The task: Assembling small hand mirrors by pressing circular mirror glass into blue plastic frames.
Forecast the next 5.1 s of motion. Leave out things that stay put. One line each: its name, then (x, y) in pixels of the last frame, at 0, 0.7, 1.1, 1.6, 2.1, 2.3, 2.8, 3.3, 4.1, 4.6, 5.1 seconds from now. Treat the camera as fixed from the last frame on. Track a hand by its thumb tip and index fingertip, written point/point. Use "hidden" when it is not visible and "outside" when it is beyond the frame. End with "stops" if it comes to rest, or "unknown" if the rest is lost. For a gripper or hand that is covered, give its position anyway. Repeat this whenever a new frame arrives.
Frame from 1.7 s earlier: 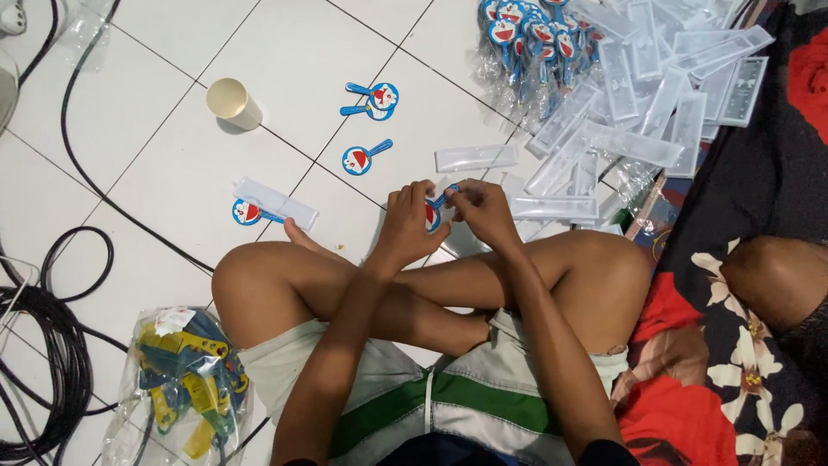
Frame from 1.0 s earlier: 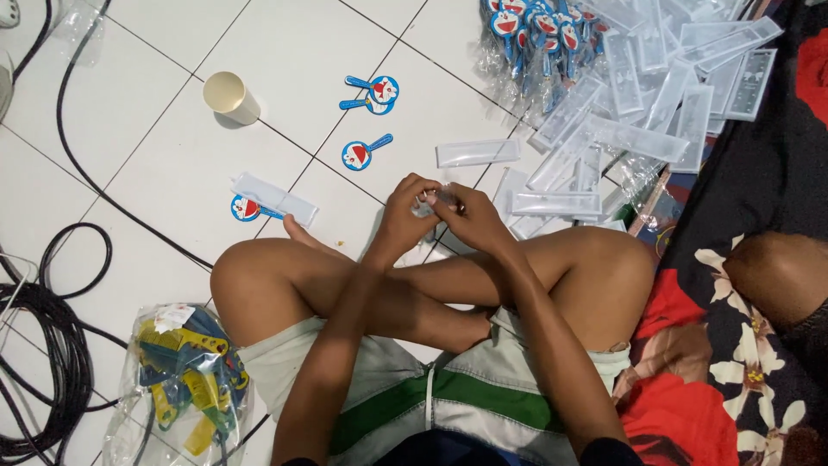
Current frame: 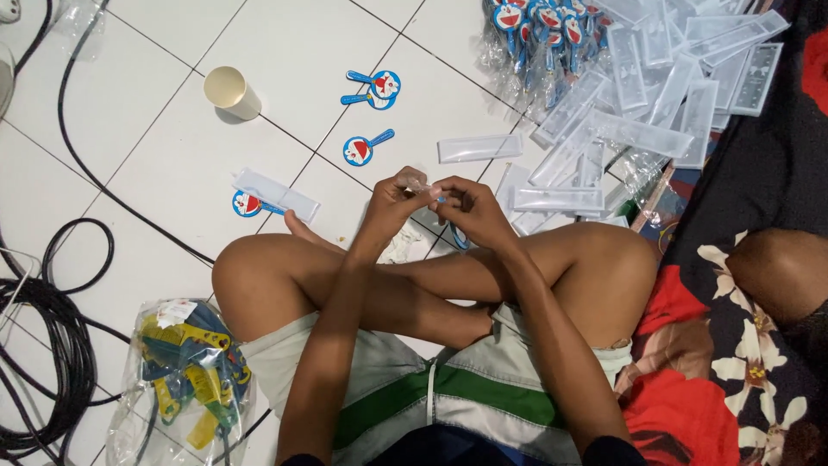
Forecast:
blue Doraemon hand mirror in clear wrapper: (453, 223) (451, 211) (458, 210) (456, 212) (428, 214) (418, 210) (424, 213) (407, 214) (401, 214) (407, 217) (412, 225)
left hand: (436, 191)/(425, 196) (435, 207)/(433, 207) (435, 204)/(434, 203) (436, 199)/(432, 182) (437, 192)/(438, 181) (435, 191)/(441, 184) (443, 214)/(442, 209) (426, 199)/(428, 199) (403, 181)/(407, 177) (414, 180)/(416, 177) (430, 190)/(431, 185)
right hand: (436, 208)/(431, 193) (442, 213)/(446, 205) (452, 201)/(441, 209) (441, 212)/(442, 214) (444, 189)/(443, 186) (442, 189)/(440, 188) (454, 205)/(454, 203) (479, 189)/(476, 169) (458, 200)/(461, 195) (450, 199)/(445, 198) (440, 198)/(448, 171)

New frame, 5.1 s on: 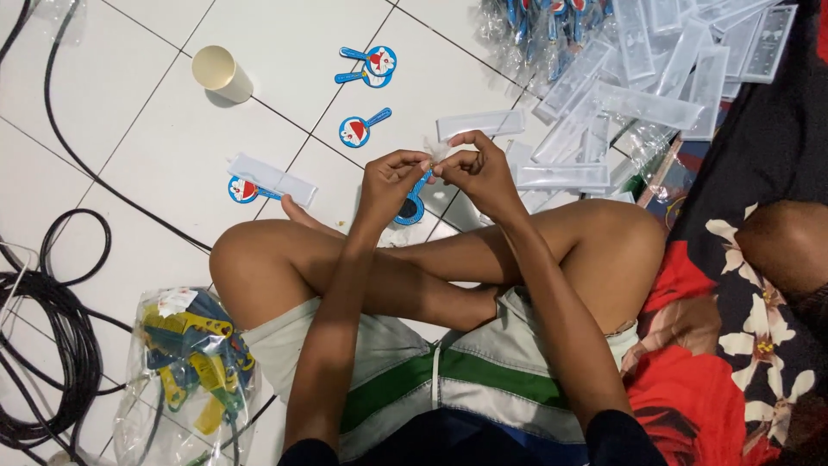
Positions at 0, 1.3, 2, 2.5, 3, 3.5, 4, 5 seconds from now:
left hand: (429, 165)/(431, 160) (427, 167)/(430, 166) (431, 176)/(437, 160) (426, 174)/(437, 163) (421, 172)/(434, 174) (437, 184)/(433, 166) (431, 168)/(431, 162) (432, 174)/(436, 167)
right hand: (440, 173)/(447, 144) (438, 171)/(437, 172) stops

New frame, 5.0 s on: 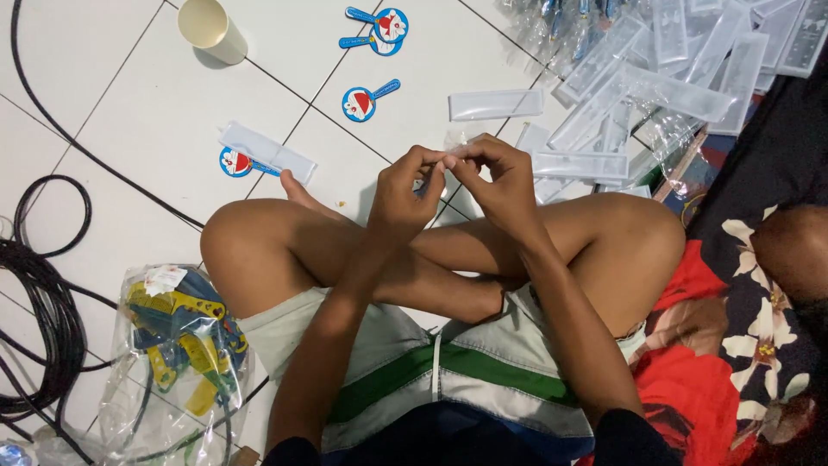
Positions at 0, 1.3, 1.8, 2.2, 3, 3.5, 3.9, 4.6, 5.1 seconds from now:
blue Doraemon hand mirror in clear wrapper: (422, 186) (424, 212) (424, 209) (419, 217) (410, 217) (419, 215) hidden hidden (428, 197)
left hand: (444, 163)/(449, 156) (446, 170)/(450, 161) (444, 170)/(447, 165) (443, 177)/(447, 178) (436, 180)/(438, 182) (446, 181)/(449, 183) (446, 185)/(450, 187) (446, 192)/(448, 194) (449, 194)/(448, 186)
right hand: (445, 161)/(448, 158) (451, 160)/(451, 167) (450, 164)/(455, 171) (455, 176)/(459, 182) (449, 179)/(446, 179) (454, 177)/(451, 180) (458, 175)/(460, 181) (457, 182)/(466, 196) (459, 177)/(463, 194)

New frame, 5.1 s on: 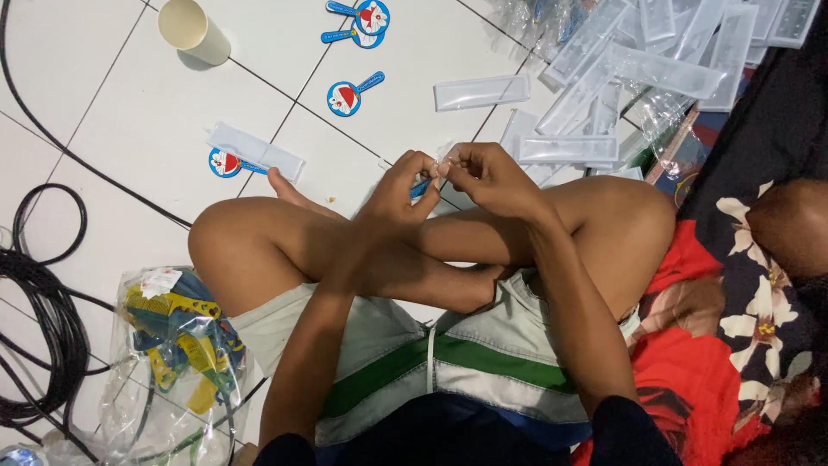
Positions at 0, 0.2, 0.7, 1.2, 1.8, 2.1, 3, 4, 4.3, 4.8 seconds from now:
blue Doraemon hand mirror in clear wrapper: (415, 190) (414, 187) (424, 190) (434, 193) (437, 189) (440, 185) (440, 192) (436, 189) stops
right hand: (445, 168)/(450, 185) (449, 165)/(451, 180) (448, 165)/(447, 177) (447, 165)/(445, 178) (442, 160)/(441, 174) (444, 155)/(445, 171) (445, 162)/(445, 176) (443, 164)/(438, 174) stops

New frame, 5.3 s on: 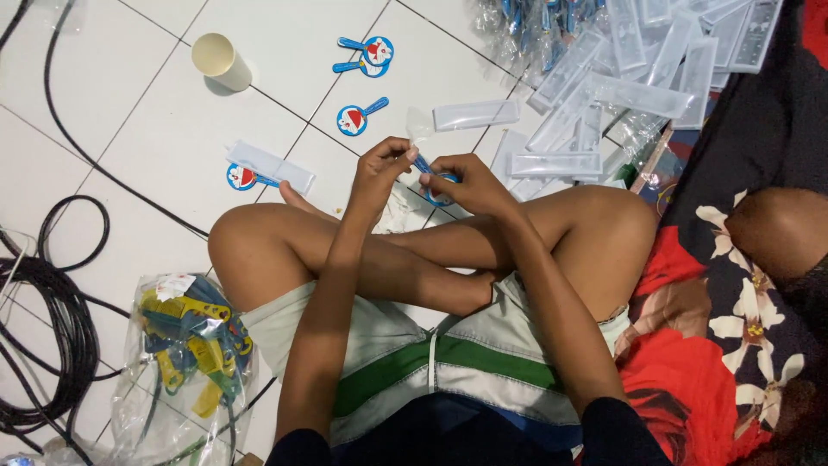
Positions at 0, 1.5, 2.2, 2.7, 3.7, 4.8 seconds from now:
blue Doraemon hand mirror in clear wrapper: (436, 183) (455, 190) (448, 184) (446, 185) (484, 137) (463, 123)
left hand: (416, 151)/(415, 153) (398, 144)/(391, 148) (402, 144)/(409, 155) (396, 141)/(405, 149) (433, 169)/(438, 164) (437, 175)/(435, 172)
right hand: (425, 183)/(426, 190) (447, 192)/(444, 200) (451, 192)/(448, 194) (450, 192)/(448, 198) (484, 142)/(484, 126) (439, 160)/(443, 170)

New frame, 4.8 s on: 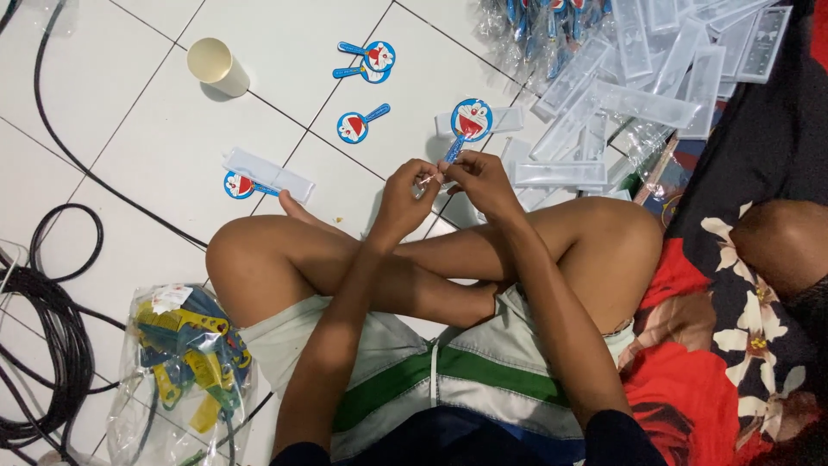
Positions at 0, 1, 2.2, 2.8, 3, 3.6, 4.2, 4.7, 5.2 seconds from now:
blue Doraemon hand mirror: (246, 185) (246, 185) (240, 188) (249, 194) (250, 205) (264, 210) (251, 199) (341, 127) (392, 132)
left hand: (440, 180)/(438, 176) (438, 192)/(430, 176) (227, 176)/(211, 169) (245, 198)/(228, 180) (252, 207)/(232, 197) (257, 204)/(248, 195) (230, 187)/(224, 191) (341, 119)/(323, 117) (362, 135)/(353, 129)
right hand: (442, 164)/(447, 175) (504, 122)/(508, 123) (416, 221)/(422, 214) stops

